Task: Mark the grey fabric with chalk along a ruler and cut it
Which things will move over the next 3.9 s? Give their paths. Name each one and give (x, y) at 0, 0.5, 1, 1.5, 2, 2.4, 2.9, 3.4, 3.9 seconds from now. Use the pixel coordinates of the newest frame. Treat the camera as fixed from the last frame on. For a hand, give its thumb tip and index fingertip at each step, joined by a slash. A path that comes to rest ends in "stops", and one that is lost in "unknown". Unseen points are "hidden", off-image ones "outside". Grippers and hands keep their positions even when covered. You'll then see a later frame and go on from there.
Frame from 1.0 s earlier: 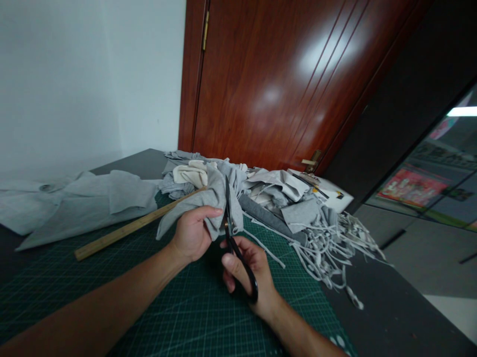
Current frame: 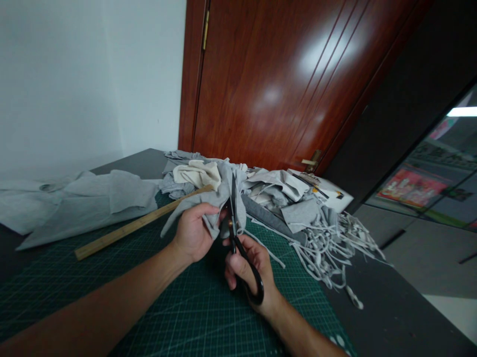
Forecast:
large grey fabric piece: (206, 203) (204, 198) (199, 197) (202, 201) (203, 201) (203, 200) (202, 201) (203, 199) (196, 192)
left hand: (221, 210)/(220, 205) (221, 221)/(221, 206) (223, 228)/(223, 222) (229, 235)/(233, 236) (232, 237)/(231, 244) (230, 237)/(232, 242) (232, 236)/(232, 240) (230, 230)/(230, 231) (222, 192)/(219, 191)
right hand: (228, 259)/(225, 249) (222, 268)/(224, 253) (226, 264)/(222, 251) (230, 260)/(221, 249) (236, 254)/(224, 250) (234, 254)/(224, 248) (233, 251)/(225, 247) (231, 252)/(225, 245) (229, 255)/(224, 247)

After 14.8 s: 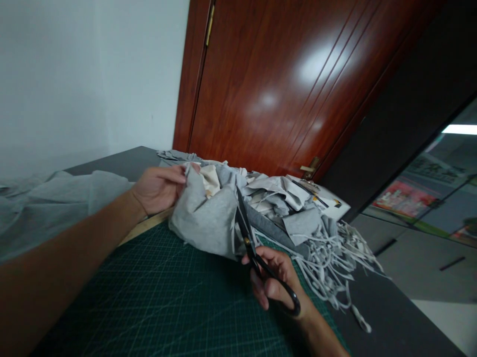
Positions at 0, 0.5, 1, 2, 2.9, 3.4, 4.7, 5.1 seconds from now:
black tailor's scissors: (252, 253) (251, 254) (249, 255) stops
large grey fabric piece: hidden hidden (202, 238) (191, 226) (191, 229) (190, 231) (193, 227) (192, 234)
right hand: (268, 296)/(244, 265) (265, 295)/(244, 266) (264, 301)/(244, 269) (262, 312)/(239, 271) (253, 309)/(234, 266) (249, 308)/(234, 261) (245, 310)/(237, 261) (234, 303)/(232, 257)

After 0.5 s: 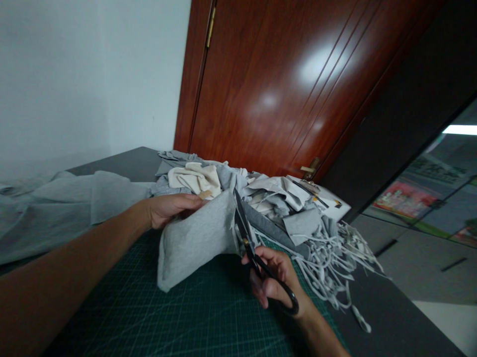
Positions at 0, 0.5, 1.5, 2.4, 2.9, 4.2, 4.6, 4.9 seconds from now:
large grey fabric piece: hidden (202, 238) (192, 225) (192, 228) (190, 230) (193, 227) (192, 233) (192, 236)
right hand: (264, 294)/(244, 265) (263, 299)/(243, 268) (262, 310)/(239, 270) (252, 306)/(234, 265) (248, 306)/(234, 261) (245, 307)/(237, 261) (234, 301)/(232, 256) (239, 301)/(232, 256)

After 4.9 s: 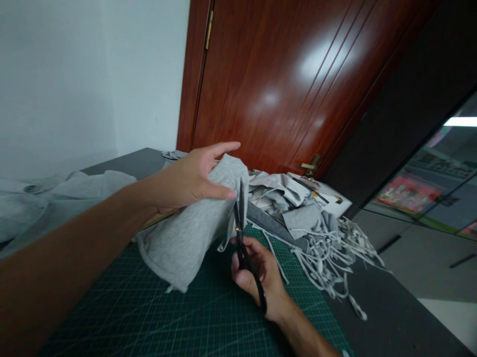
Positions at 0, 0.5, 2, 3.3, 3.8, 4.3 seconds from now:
left hand: (241, 197)/(242, 148) (238, 194)/(243, 154) (237, 195)/(244, 154) (223, 198)/(239, 154) (219, 199)/(236, 153) (221, 204)/(233, 153)
right hand: (234, 280)/(230, 245) (245, 275)/(236, 244) (234, 278)/(233, 249) (229, 286)/(233, 254) (224, 291)/(230, 255) (227, 298)/(231, 254)

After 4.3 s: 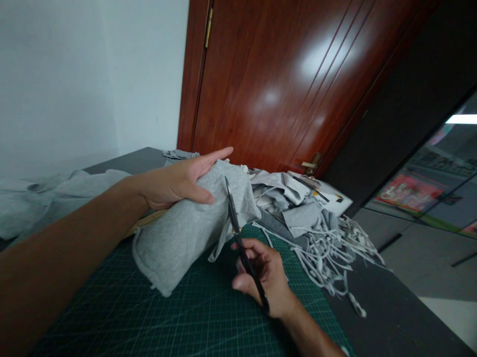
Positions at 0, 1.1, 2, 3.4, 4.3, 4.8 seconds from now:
black tailor's scissors: (238, 242) (238, 240) (240, 242) (239, 242) (239, 239) (278, 220)
large grey fabric piece: (189, 224) (191, 225) (190, 229) (191, 237) (192, 237) (164, 200)
left hand: (220, 202)/(233, 152) (227, 200)/(237, 158) (232, 197)/(227, 197) (232, 209)/(229, 207) (234, 204)/(231, 202) (190, 156)/(180, 144)
right hand: (226, 293)/(231, 251) (221, 283)/(228, 253) (232, 290)/(230, 251) (223, 285)/(230, 252) (222, 273)/(230, 251) (267, 236)/(272, 227)

